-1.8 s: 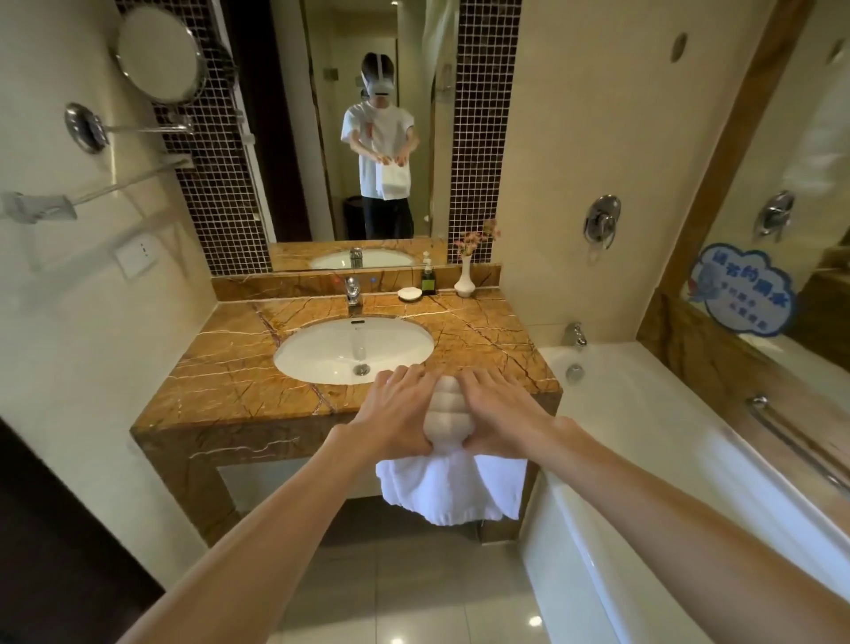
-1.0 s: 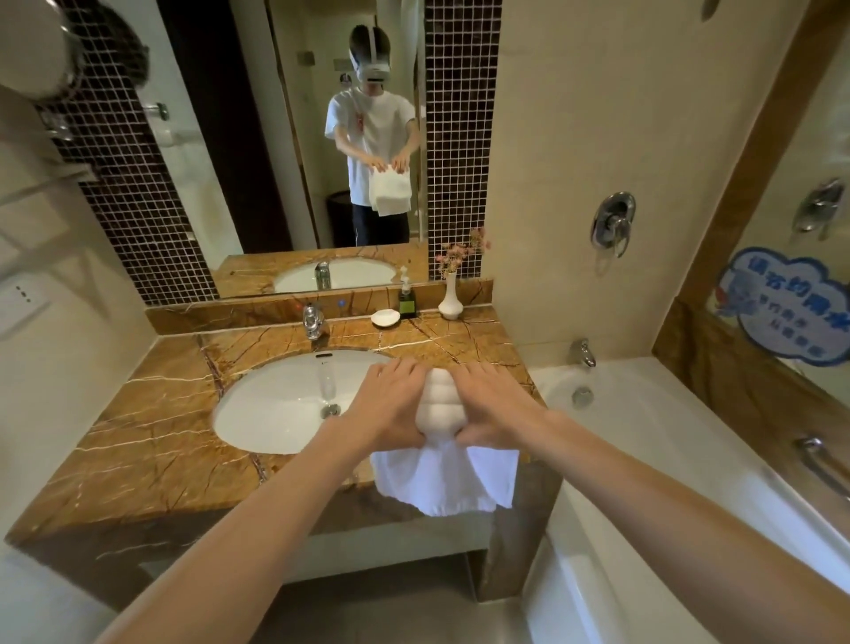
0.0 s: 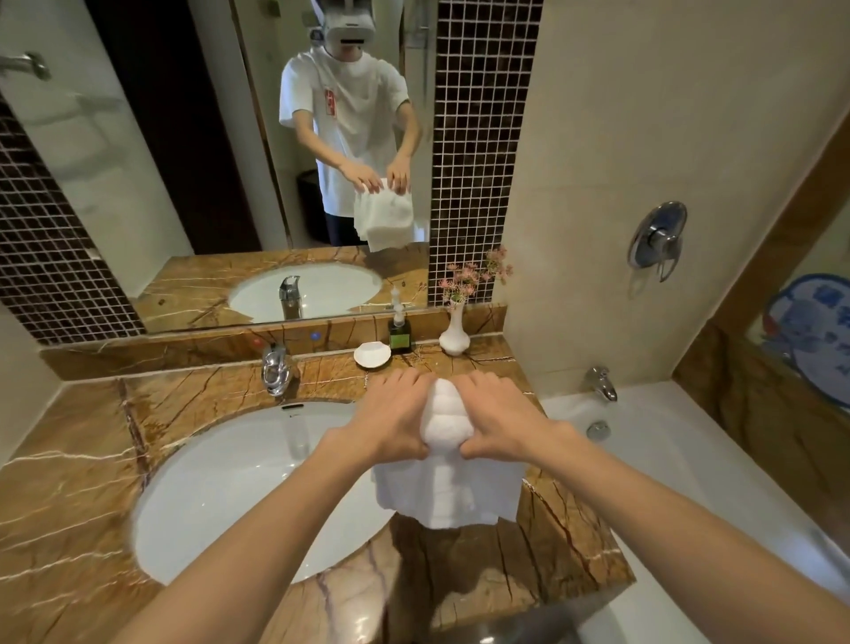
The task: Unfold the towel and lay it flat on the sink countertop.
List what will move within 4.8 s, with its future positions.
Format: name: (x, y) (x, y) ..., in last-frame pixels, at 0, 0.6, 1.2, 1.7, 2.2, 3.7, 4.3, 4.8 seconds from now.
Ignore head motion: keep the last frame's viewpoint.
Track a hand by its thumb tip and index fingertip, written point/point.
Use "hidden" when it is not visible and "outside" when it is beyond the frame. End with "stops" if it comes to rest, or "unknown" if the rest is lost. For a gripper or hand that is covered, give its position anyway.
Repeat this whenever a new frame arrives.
white towel: (445, 389) (467, 370) (477, 350) (474, 409) (481, 407) (470, 382) (439, 342) (316, 364)
white towel: (445, 406) (468, 383) (479, 376) (477, 464) (473, 441) stops
white towel: (446, 478) (470, 445) (482, 399) (478, 475) stops
left hand: (431, 448)/(436, 374) (455, 417)/(459, 359) (467, 391)/(466, 339) (468, 484)/(466, 433) (484, 417)/(477, 389) (461, 356)/(450, 344) (446, 266)/(435, 259) (284, 294)/(293, 270)
right hand: (458, 444)/(451, 387) (479, 417)/(471, 366) (493, 386)/(486, 347) (498, 477)/(485, 427) (481, 435)/(482, 404) (467, 376)/(475, 348) (427, 306)/(420, 274) (318, 302)/(284, 301)

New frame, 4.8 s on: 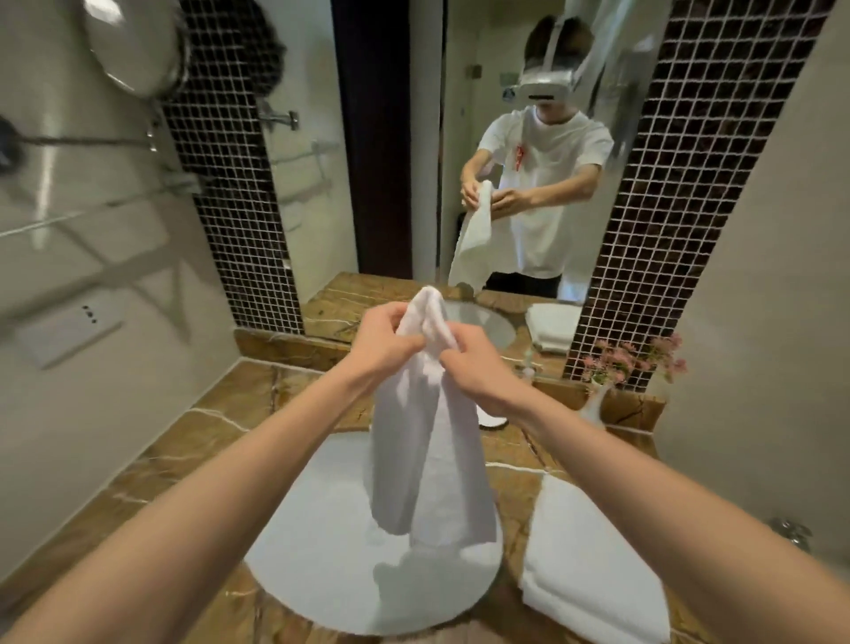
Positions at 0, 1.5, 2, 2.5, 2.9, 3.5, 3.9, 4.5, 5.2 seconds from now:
white towel: (428, 425) (297, 459) (283, 494) (285, 524) (298, 485) (269, 616) (268, 607) (258, 620) (254, 617)
left hand: (416, 344)/(430, 322) (246, 410)/(237, 427) (241, 424)/(234, 439) (223, 487)/(209, 465) (196, 455)/(206, 439) (150, 584)/(201, 536) (148, 565)/(195, 511) (111, 592)/(178, 549) (176, 528)/(191, 503)
right hand: (446, 360)/(413, 353) (355, 453)/(366, 445) (381, 540)/(384, 534) (404, 556)/(412, 551) (433, 552)/(422, 535) outside outside outside (384, 639)/(397, 630)

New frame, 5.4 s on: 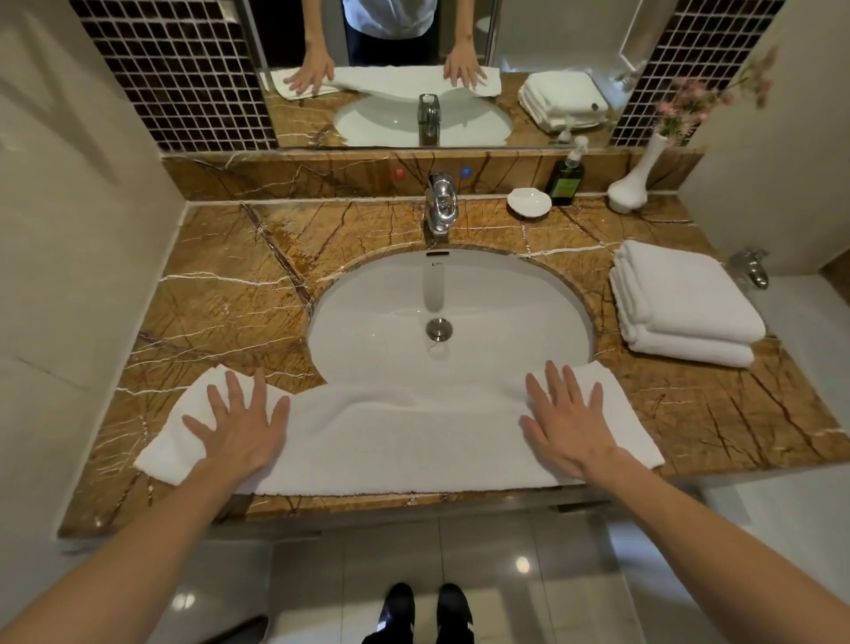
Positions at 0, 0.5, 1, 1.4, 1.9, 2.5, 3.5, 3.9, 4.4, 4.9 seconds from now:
white towel: (405, 438) (407, 438) (423, 451) stops
white towel: (689, 295) (689, 295) (689, 295) (689, 295) (689, 295) (689, 295) (689, 295) (698, 287) (704, 281) (737, 248)
left hand: (286, 397)/(261, 372) (281, 390)/(243, 370) (321, 397)/(281, 376) (319, 387)/(275, 368) (352, 395)/(310, 367) (415, 390)/(391, 347) (689, 341)/(678, 292) (683, 311)/(657, 276) (654, 291)/(654, 276) (681, 231)/(680, 218)
right hand: (525, 414)/(530, 376) (529, 422)/(551, 385) (513, 419)/(534, 382) (505, 420)/(529, 379) (516, 416)/(537, 383) (543, 406)/(569, 374) (735, 338)/(745, 300) (737, 316)/(744, 308) (759, 267)/(753, 264) (809, 217)/(802, 215)

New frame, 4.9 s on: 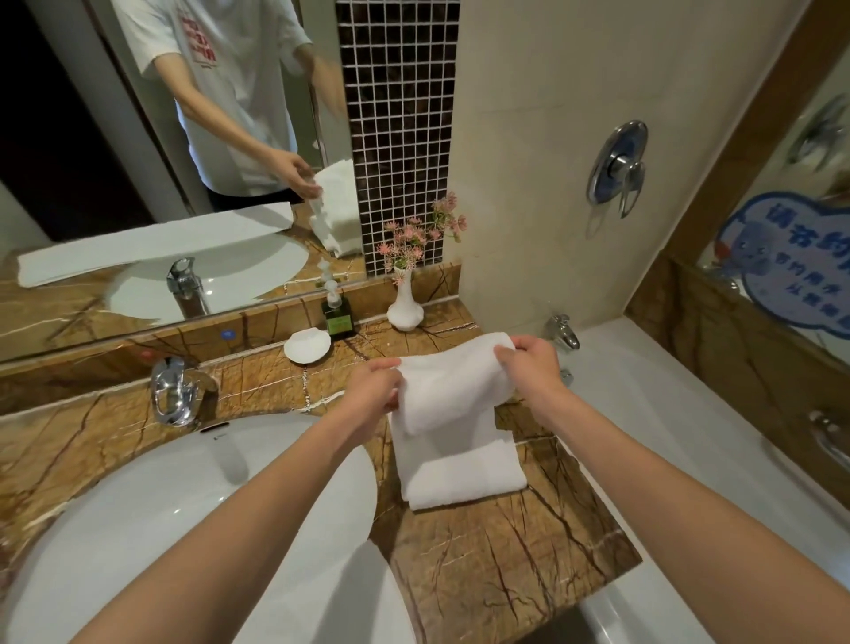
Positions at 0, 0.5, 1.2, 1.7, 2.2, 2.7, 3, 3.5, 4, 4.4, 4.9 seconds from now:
white towel: (452, 389) (468, 367) (488, 364) (481, 329) (410, 357) (448, 263) (450, 286) (426, 290) (382, 335) (354, 407) (309, 511)
left hand: (399, 383)/(402, 365) (425, 299)/(435, 272) (462, 350)/(460, 332) (425, 252)/(434, 265) (460, 188)/(447, 201) (440, 190)/(414, 202) (413, 259)/(394, 254) (396, 321)/(374, 314) (318, 352)/(299, 345) (242, 408)/(209, 399) (160, 507)/(100, 521)
right hand: (498, 349)/(492, 347) (518, 270)/(518, 276) (482, 238)/(496, 255) (536, 257)/(543, 270) (464, 239)/(487, 194) (506, 165)/(493, 183) (492, 157)/(513, 175) (456, 149)/(508, 165) (458, 219)/(511, 225) (432, 357)/(492, 318) (442, 470)/(461, 437)

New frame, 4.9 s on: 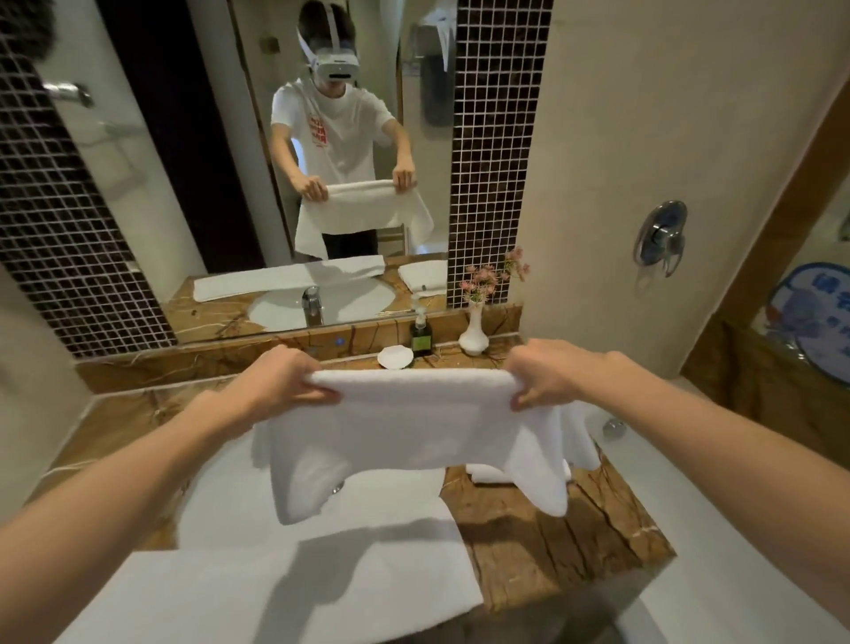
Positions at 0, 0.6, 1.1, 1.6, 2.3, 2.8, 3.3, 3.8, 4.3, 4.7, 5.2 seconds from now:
white towel: (418, 425) (340, 457) (262, 490) (243, 527) (260, 547) (242, 466) (232, 577) (237, 595) (240, 594) (238, 594) (226, 596)
left hand: (338, 400)/(309, 399) (222, 452)/(197, 446) (135, 514)/(133, 499) (70, 544)/(76, 542) (74, 587)/(83, 583) (32, 486)/(59, 470) outside/(76, 566) outside/(65, 603) outside/(59, 601) outside/(63, 603) outside/(88, 590)
right hand: (508, 405)/(522, 387) (453, 433)/(459, 420) (399, 448)/(400, 435) (369, 493)/(379, 479) (385, 504)/(387, 490) (397, 451)/(388, 441) (411, 554)/(391, 547) (425, 604)/(401, 586) (436, 604)/(408, 590) (411, 633)/(410, 605) (383, 577)/(401, 568)

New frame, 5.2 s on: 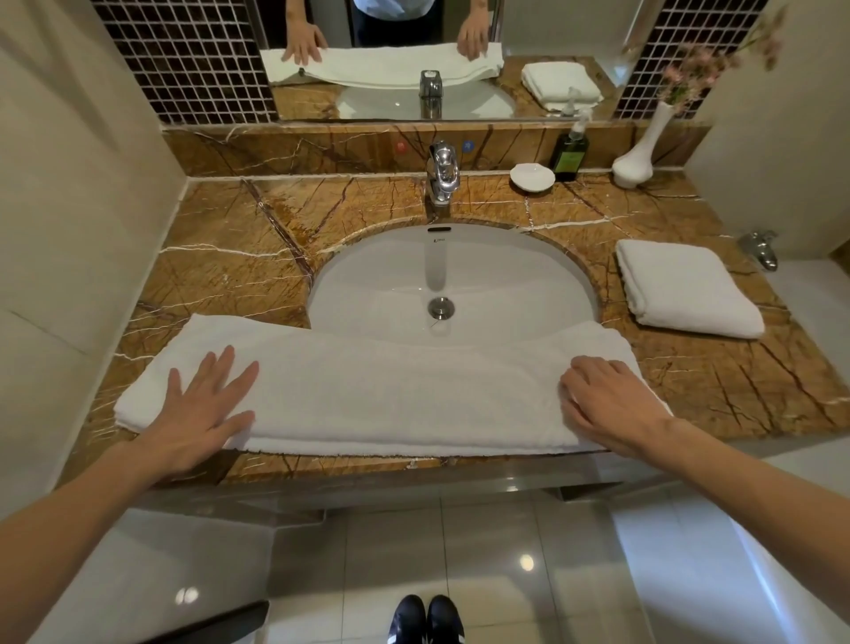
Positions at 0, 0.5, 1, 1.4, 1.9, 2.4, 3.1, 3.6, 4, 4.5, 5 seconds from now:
white towel: (687, 288) (687, 288) (687, 288) (687, 288) (687, 288) (687, 288) (687, 288) (687, 288) (694, 283) (718, 274) (713, 288)
left hand: (254, 413)/(250, 359) (277, 387)/(263, 341) (279, 393)/(260, 346) (302, 352)/(278, 316) (301, 353)/(273, 319) (402, 321)/(393, 273) (618, 320)/(618, 282) (690, 299)/(671, 274) (655, 283)/(647, 266) (678, 247)/(762, 205) (698, 267)/(694, 262)
right hand: (563, 396)/(571, 392) (549, 399)/(558, 357) (549, 405)/(562, 360) (532, 369)/(545, 335) (541, 374)/(556, 340) (561, 350)/(577, 316) (720, 348)/(731, 330) (739, 305)/(744, 297) (742, 292)/(738, 293) (765, 280)/(752, 268) (785, 274)/(771, 268)

